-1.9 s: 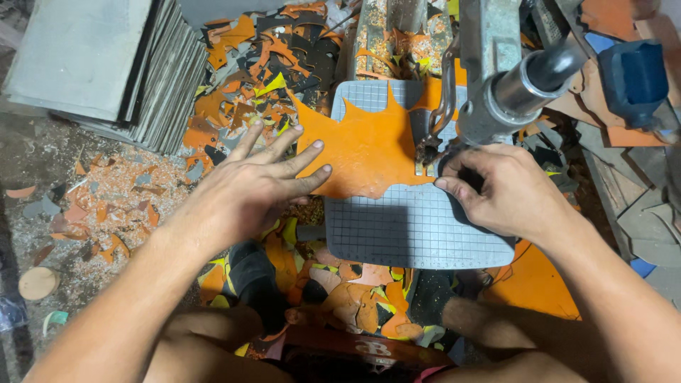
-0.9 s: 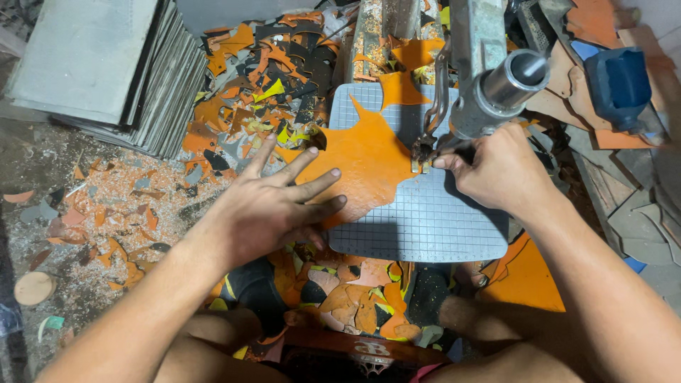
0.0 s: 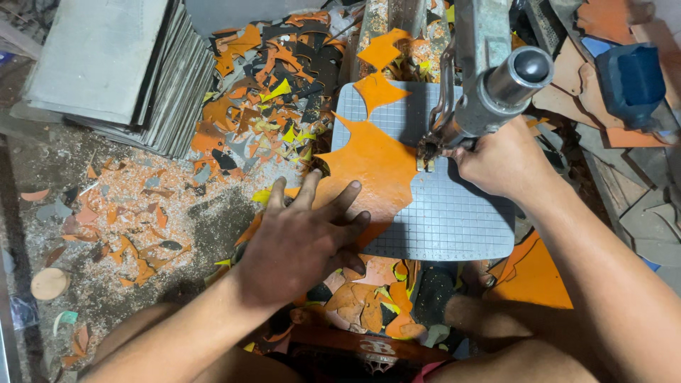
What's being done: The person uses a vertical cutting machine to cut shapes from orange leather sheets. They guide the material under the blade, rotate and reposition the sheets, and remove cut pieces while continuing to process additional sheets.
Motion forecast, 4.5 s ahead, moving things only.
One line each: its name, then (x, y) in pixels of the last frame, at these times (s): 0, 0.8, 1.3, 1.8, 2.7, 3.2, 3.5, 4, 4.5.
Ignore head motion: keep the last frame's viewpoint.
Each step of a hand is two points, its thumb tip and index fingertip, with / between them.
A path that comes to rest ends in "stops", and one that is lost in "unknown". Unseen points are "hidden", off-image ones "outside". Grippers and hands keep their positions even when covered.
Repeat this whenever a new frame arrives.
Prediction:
orange leather sheet: (370, 176) (398, 215) (416, 217) (416, 211) (416, 202) (416, 194) (416, 189) (423, 180) (428, 172)
left hand: (355, 268)/(361, 221) (391, 315)/(395, 288) (366, 255)/(367, 224) (365, 245)/(370, 210) (370, 228)/(376, 198) (375, 221)/(382, 187) (375, 213)/(383, 180) (390, 203)/(390, 170) (399, 190)/(394, 157)
right hand: (462, 147)/(445, 137) (432, 299)/(424, 245) (423, 277)/(434, 216) (422, 268)/(435, 209) (423, 250)/(440, 191) (427, 237)/(441, 177) (428, 227)/(444, 170) (436, 213)/(456, 152) (443, 196)/(459, 124)

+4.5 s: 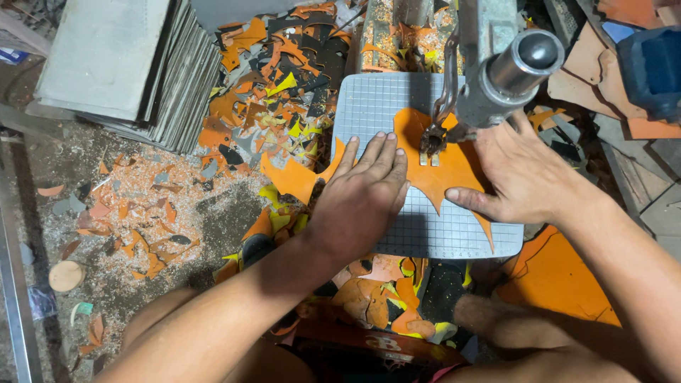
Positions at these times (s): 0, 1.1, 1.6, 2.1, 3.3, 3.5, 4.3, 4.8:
orange leather sheet: (434, 170) (415, 145) (403, 129) (405, 117) (391, 126) (397, 123) (386, 126) (387, 119)
left hand: (403, 189)/(398, 155) (379, 199)/(386, 159) (388, 198)/(382, 165) (378, 167)/(374, 158) (392, 185)/(375, 156) (405, 192)/(381, 164) (402, 200)/(396, 185) (407, 188)/(402, 170)
right hand: (449, 195)/(467, 118) (442, 186)/(454, 156) (449, 165)/(456, 145) (459, 148)/(452, 144) (453, 265)/(437, 213) (481, 256)/(452, 206) (484, 239)/(463, 208) (486, 232)/(458, 200)

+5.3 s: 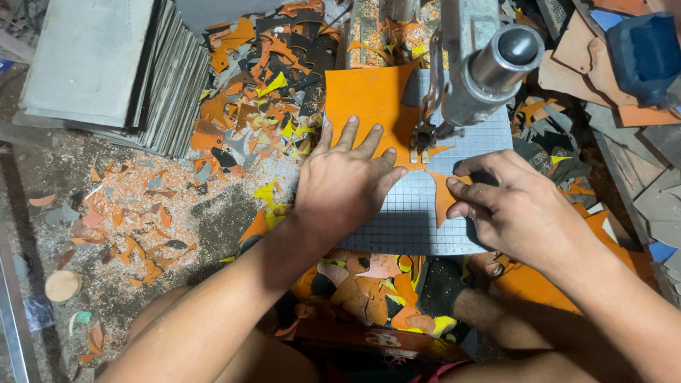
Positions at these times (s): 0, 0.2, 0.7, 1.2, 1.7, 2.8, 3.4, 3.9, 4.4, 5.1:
orange leather sheet: (370, 112) (370, 108) (369, 98) (400, 72) (468, 172) (452, 169) (464, 187) (475, 198) (493, 191) (452, 169)
left hand: (401, 177)/(390, 162) (402, 173)/(392, 153) (405, 164)/(392, 142) (398, 148)/(388, 131) (415, 230)/(405, 196) (372, 205)/(389, 176) (382, 212)/(402, 199) (394, 204)/(403, 194) (397, 207)/(411, 185) (389, 188)/(395, 173)
right hand: (471, 211)/(449, 186) (471, 207)/(452, 180) (464, 200)/(455, 175) (467, 174)/(472, 152) (473, 240)/(463, 197) (474, 226)/(458, 164) (481, 249)/(476, 144) (485, 260)/(488, 150) (496, 250)/(517, 140) (473, 224)/(454, 153)

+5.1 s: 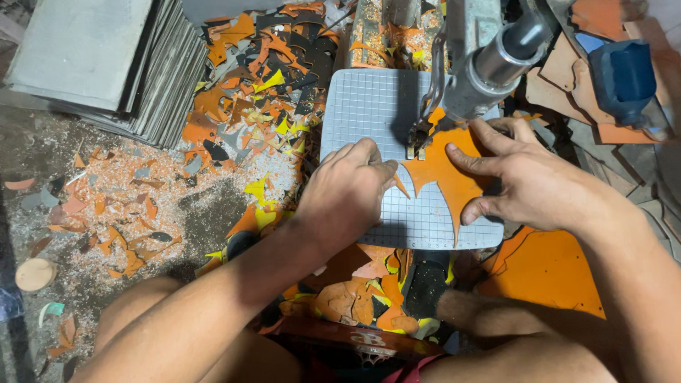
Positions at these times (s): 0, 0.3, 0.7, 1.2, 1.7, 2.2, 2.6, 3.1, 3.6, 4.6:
orange leather sheet: (449, 168) (449, 166) (447, 165) (448, 167) (442, 173) (437, 172) (430, 175) (426, 197) (410, 190) (409, 176)
left hand: (388, 182)/(394, 169) (386, 180)/(393, 171) (391, 175)/(389, 172) (377, 156)/(366, 133) (399, 183)/(388, 174) (394, 169)/(395, 151) (391, 152)/(400, 131) (393, 204)/(382, 192) (378, 232)/(373, 200) (390, 214)/(384, 179)
right hand: (465, 223)/(450, 154) (465, 219)/(451, 150) (470, 216)/(449, 148) (449, 226)/(455, 157) (430, 220)/(457, 162) (415, 215)/(456, 160) (412, 211)/(453, 159) (492, 231)/(457, 201) (466, 247)/(449, 218) (453, 223)/(445, 202)

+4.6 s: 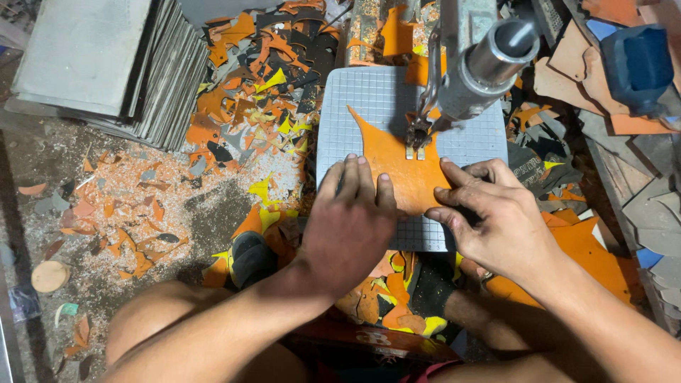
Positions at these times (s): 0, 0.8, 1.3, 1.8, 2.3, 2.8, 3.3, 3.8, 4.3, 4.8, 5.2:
orange leather sheet: (402, 170) (398, 141) (400, 129) (400, 115) (409, 105) (413, 109) (428, 129) (435, 132) (445, 148) stops
left hand: (383, 210)/(377, 174) (390, 182)/(377, 141) (385, 169)/(377, 130) (380, 155)/(382, 118) (382, 135)/(386, 106) (396, 119)/(393, 83) (386, 159)/(392, 142) (386, 150)/(391, 142) (404, 192)/(393, 182) (395, 174)/(398, 171) (398, 167)/(394, 161)
right hand: (448, 218)/(440, 197) (423, 192)/(435, 168) (451, 182)/(435, 165) (439, 175)/(437, 147) (427, 168)/(439, 145) (437, 172)/(452, 155) (443, 161)/(449, 118) (447, 162)/(448, 98) (433, 184)/(468, 129) (435, 181)/(458, 137) (431, 175)/(459, 131)

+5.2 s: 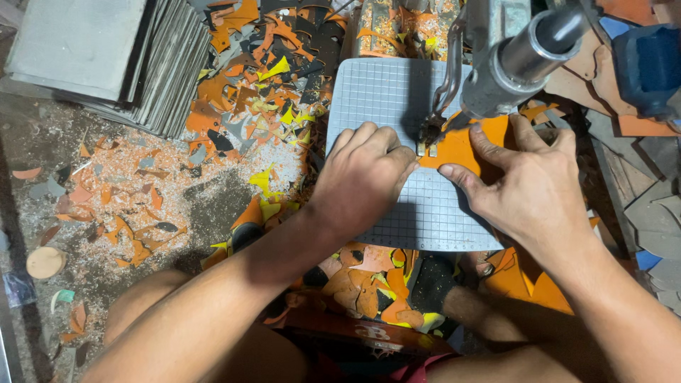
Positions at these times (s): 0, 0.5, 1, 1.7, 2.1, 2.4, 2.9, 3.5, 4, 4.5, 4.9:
orange leather sheet: (466, 149) (465, 139) (460, 129) (442, 76) (404, 94) (408, 107) (398, 127) (400, 128) (399, 122) (392, 124) (393, 136)
jagged orange leather offcut: hidden hidden hidden (511, 198) (507, 197) (526, 188) (526, 188) (547, 131) (548, 139) (545, 108) hidden
left hand: (412, 168)/(409, 161) (415, 157)/(412, 147) (403, 150)/(409, 139) (392, 126)/(405, 91) (341, 148)/(383, 108) (343, 150)/(383, 111) (350, 196)/(375, 173) (349, 161)/(389, 156) (338, 151)/(391, 150) (364, 165)/(397, 149) (378, 184)/(392, 159)
right hand: (445, 177)/(476, 133) (448, 164)/(479, 124) (446, 153)/(480, 128) (521, 91)/(509, 80) (525, 99)/(525, 111) (465, 269)/(464, 256) (429, 196)/(437, 180) (447, 173)/(457, 159) (448, 168)/(457, 157) (451, 150)/(457, 143) (450, 138)/(449, 123)

